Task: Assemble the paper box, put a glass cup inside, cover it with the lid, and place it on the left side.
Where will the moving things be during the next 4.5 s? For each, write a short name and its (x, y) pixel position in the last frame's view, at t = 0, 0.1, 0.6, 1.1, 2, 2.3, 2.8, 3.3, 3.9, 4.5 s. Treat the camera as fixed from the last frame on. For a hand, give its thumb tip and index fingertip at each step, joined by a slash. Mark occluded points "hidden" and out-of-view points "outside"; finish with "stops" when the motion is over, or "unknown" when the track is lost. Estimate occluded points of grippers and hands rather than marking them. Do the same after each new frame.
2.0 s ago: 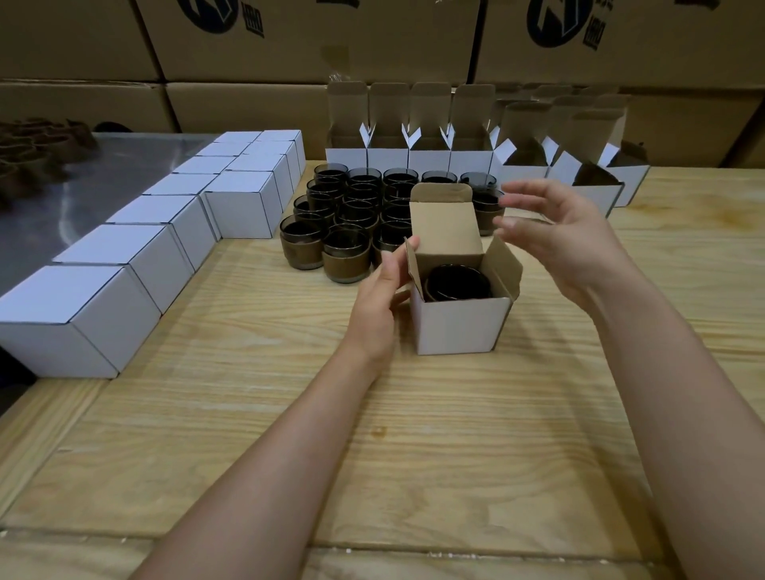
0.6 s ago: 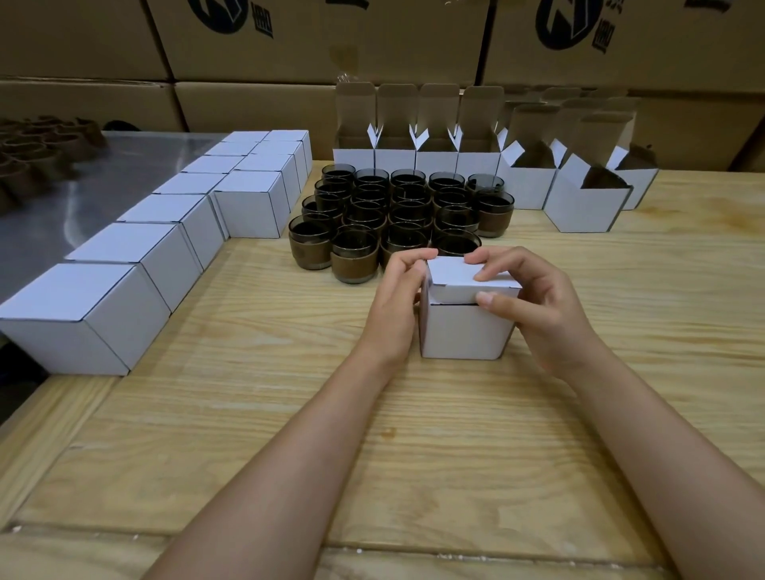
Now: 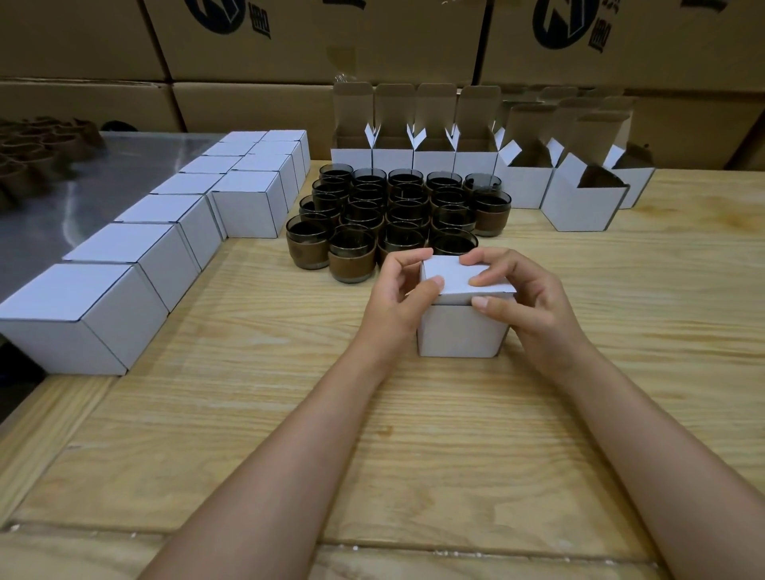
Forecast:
white paper box: (463, 311) (463, 312) (464, 309) (461, 306) (467, 305) (411, 295) (247, 257) (243, 224) (234, 225) (234, 225)
left hand: (442, 282)/(437, 254) (442, 288)/(436, 256) (441, 280)/(436, 257) (477, 326)/(429, 242) (468, 321)/(469, 276) (406, 300)/(408, 286) (244, 234)/(226, 253) (236, 208)/(230, 222) (437, 282)/(441, 292) (432, 290)/(438, 304)
right hand: (472, 304)/(477, 293) (475, 302)/(473, 299) (499, 295)/(470, 286) (497, 267)/(474, 279) (486, 282)/(478, 295) (522, 256)/(498, 252) (504, 270)/(478, 270) (496, 271)/(468, 275) (492, 275)/(472, 279) (574, 218)/(593, 193)

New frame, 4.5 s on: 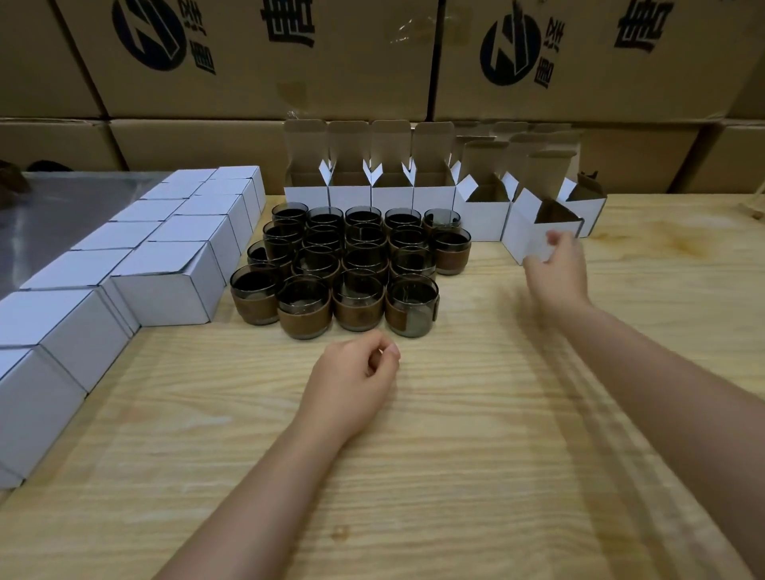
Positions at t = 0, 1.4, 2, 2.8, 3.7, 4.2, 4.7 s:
white paper box: (540, 224) (410, 330) (413, 363) (409, 376) (392, 372) (386, 362) (384, 356)
glass cup with brown sleeve: (411, 306) hidden hidden hidden (431, 297) (463, 315) (455, 341)
left hand: (392, 345)/(399, 360) (394, 328)/(373, 283) (357, 323)/(362, 280) (391, 374)/(376, 306) (392, 399)/(355, 302) (388, 391)/(347, 294) (383, 383)/(340, 290)
right hand: (534, 255)/(551, 229) (383, 381)/(383, 368) (479, 332)/(456, 323) (463, 346)/(421, 298) (436, 334)/(413, 293) (449, 314)/(449, 306) (460, 310)/(451, 305)

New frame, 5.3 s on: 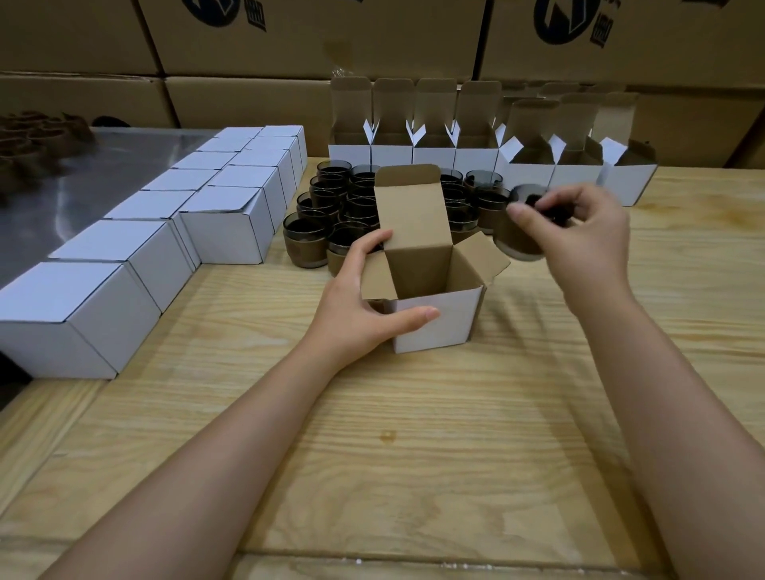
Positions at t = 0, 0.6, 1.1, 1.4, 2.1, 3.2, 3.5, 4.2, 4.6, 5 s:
white paper box: (433, 294) (429, 306) (428, 310) (430, 300) (434, 298) (431, 293) (431, 293) (381, 283) (226, 269) (217, 244)
glass cup with brown sleeve: (530, 222) (429, 262) (421, 276) (428, 279) hidden hidden hidden hidden hidden hidden
left hand: (435, 314)/(395, 228) (436, 313)/(394, 228) (431, 311)/(394, 229) (432, 311)/(370, 222) (437, 298)/(431, 248) (438, 301)/(399, 247) (430, 301)/(421, 275) (422, 297)/(383, 296) (246, 278)/(226, 280) (241, 261)/(224, 246)
right hand: (510, 202)/(537, 201) (398, 241)/(429, 217) (397, 257)/(425, 254) (498, 224)/(499, 196) (448, 272)/(450, 242) (446, 275)/(438, 270) (454, 281)/(435, 282) (484, 246)/(445, 241) (473, 255)/(444, 245) (473, 255)/(440, 248)

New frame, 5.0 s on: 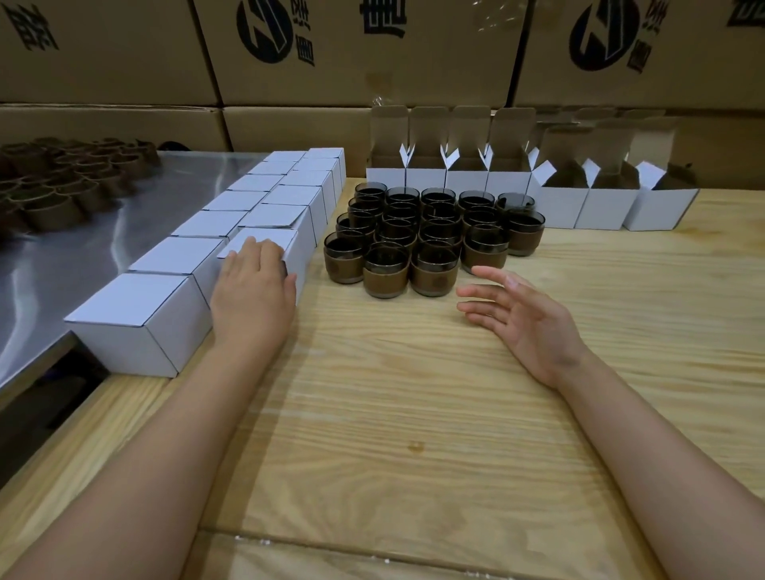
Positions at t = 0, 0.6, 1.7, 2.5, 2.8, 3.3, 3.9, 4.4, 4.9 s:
white paper box: (558, 195) (558, 195) (554, 189) (495, 269) (462, 284) (478, 300) (482, 314) (486, 315) (478, 315)
left hand: (285, 276)/(272, 263) (483, 315)/(478, 312) (478, 314)/(470, 321) (465, 277)/(447, 249) (444, 264)/(424, 220) (443, 267)/(459, 240) (432, 272)/(433, 258) (428, 280)/(428, 274) (329, 274)/(334, 238)
right hand: (502, 278)/(470, 270) (501, 283)/(471, 274) (564, 194)/(558, 198) (490, 298)/(487, 296) (475, 300)/(459, 296) (531, 276)/(524, 276) (543, 304)/(521, 239) (526, 290)/(514, 250) (521, 293)/(513, 252)

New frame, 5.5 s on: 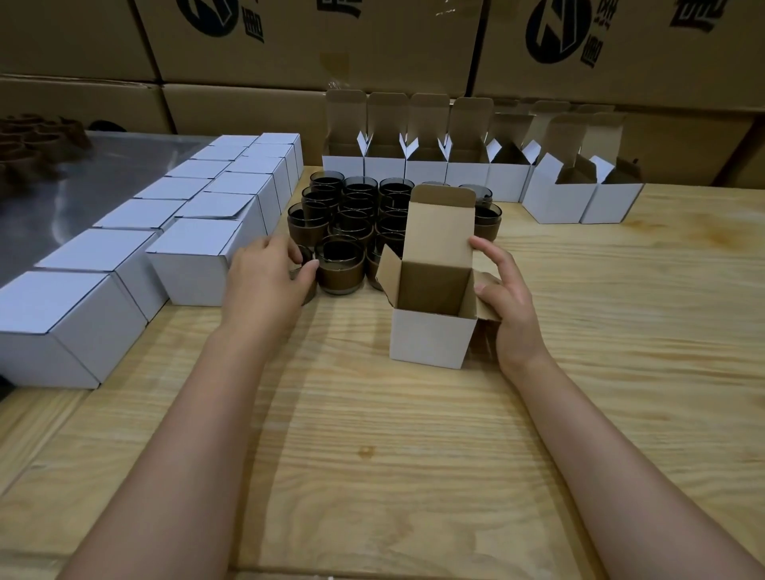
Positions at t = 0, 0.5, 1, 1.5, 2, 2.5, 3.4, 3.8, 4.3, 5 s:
white paper box: (433, 311) (432, 311) (431, 322) (428, 325) (425, 325) (427, 316) (428, 316) stops
glass cup with brown sleeve: (300, 271) (366, 198) (442, 275) (447, 292) (438, 296) (429, 300) (429, 300) (429, 300) hidden hidden
left hand: (312, 256)/(295, 258) (405, 167)/(371, 155) (481, 256)/(454, 232) (475, 295)/(449, 274) (474, 288)/(442, 284) (389, 259)/(405, 239) (410, 276)/(415, 250) (399, 263)/(410, 254) (389, 246)/(414, 268) (420, 295)/(416, 263)
right hand: (477, 287)/(468, 245) (475, 285)/(467, 245) (475, 283)/(465, 242) (475, 285)/(462, 248) (471, 285)/(460, 251) (471, 280)/(464, 243) (464, 264)/(457, 235) (453, 266)/(447, 260) (435, 307)/(434, 284) (451, 301)/(430, 303)

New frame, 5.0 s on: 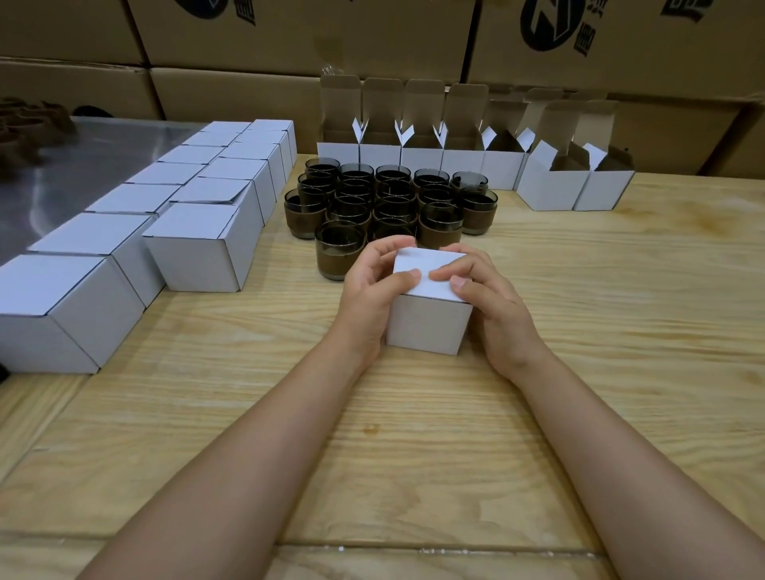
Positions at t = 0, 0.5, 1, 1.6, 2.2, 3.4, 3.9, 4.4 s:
white paper box: (429, 303) (382, 296) (188, 289) (179, 282) (196, 264) (177, 273) stops
white paper box: (552, 177) (552, 177) (552, 177) (552, 177) (552, 177) (552, 177) (538, 178) (547, 210)
left hand: (422, 276)/(417, 245) (412, 316)/(384, 297) (193, 292)/(171, 297) (188, 276)/(172, 272) (203, 261)/(187, 251) (443, 300)/(440, 298) (439, 301)/(439, 303) (436, 294)/(434, 295)
right hand: (452, 282)/(432, 283) (487, 249)/(454, 241) (473, 259)/(441, 254) (468, 260)/(438, 257) (467, 260)/(440, 257) (544, 197)/(567, 165) (546, 188)/(546, 170) (552, 223)/(554, 190)

